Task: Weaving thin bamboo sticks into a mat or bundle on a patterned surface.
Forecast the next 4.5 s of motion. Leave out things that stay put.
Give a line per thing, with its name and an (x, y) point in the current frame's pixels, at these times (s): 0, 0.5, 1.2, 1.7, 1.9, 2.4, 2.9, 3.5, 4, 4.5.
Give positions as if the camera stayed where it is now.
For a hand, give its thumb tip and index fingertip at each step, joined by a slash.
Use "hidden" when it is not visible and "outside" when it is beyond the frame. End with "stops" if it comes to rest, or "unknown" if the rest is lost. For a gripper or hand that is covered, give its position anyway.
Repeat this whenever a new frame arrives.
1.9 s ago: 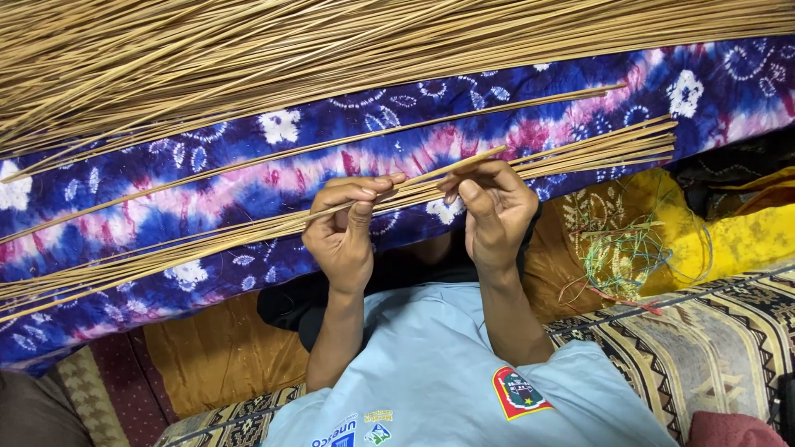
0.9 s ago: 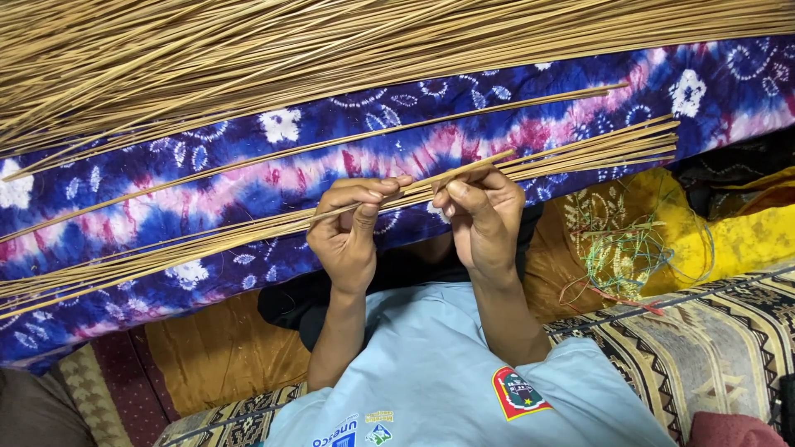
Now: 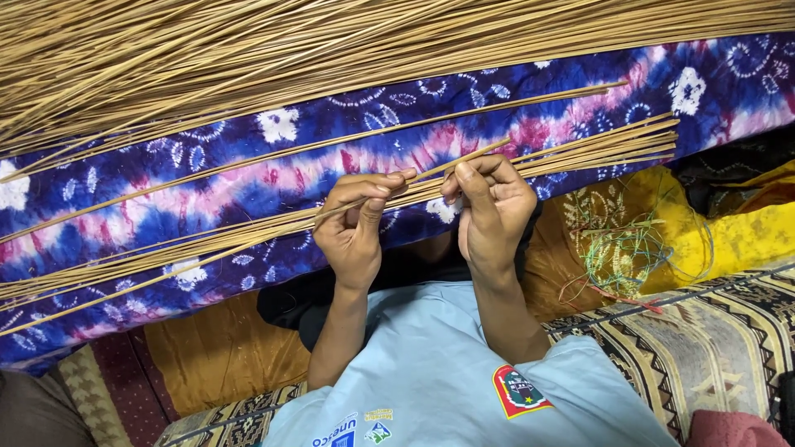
thin bamboo stick: (255, 241) (255, 230) (256, 236) (255, 226) (255, 229) (255, 221) (255, 209) (305, 154) stops
left hand: (380, 192)/(388, 193) (372, 194)/(380, 192) (374, 195)/(382, 195) (360, 194)/(368, 192) (365, 194)/(373, 195) (346, 194)/(356, 193) (349, 187)/(364, 186) (242, 174)/(240, 166) (193, 178)/(207, 199) (263, 173)/(250, 154)
right hand: (462, 168)/(460, 175) (446, 179)/(448, 180) (461, 170)/(461, 179) (464, 186)/(461, 155) (464, 167)/(452, 169) (478, 161)/(469, 167) (468, 164)/(469, 164) (591, 87)/(598, 88) (590, 87)/(598, 87) (569, 98)/(579, 87)

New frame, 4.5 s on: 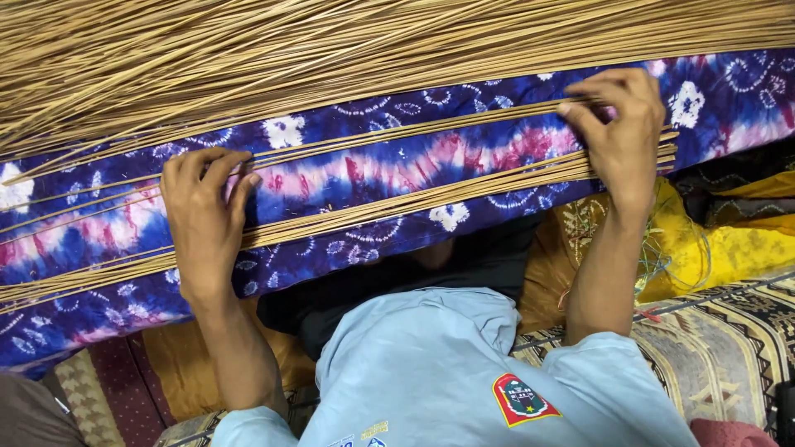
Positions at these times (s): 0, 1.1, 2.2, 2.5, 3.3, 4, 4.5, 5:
thin bamboo stick: (304, 154) (277, 168) stops
thin bamboo stick: hidden hidden (576, 115) (574, 149) (572, 162) (554, 171) (526, 165) (474, 186)
left hand: (259, 176)/(246, 156) (263, 152)/(264, 141) (275, 186)/(319, 176) (289, 212)/(320, 200) (282, 225)/(328, 209) (328, 196)/(350, 194) (318, 196)/(340, 192) (343, 206)/(364, 199)
right hand: (564, 103)/(574, 92) (462, 53)/(467, 51) (458, 133)/(443, 131) (425, 178)/(401, 188) (431, 193)/(411, 213) (406, 173)/(404, 128) (435, 163)/(422, 147) (418, 183)/(408, 167)

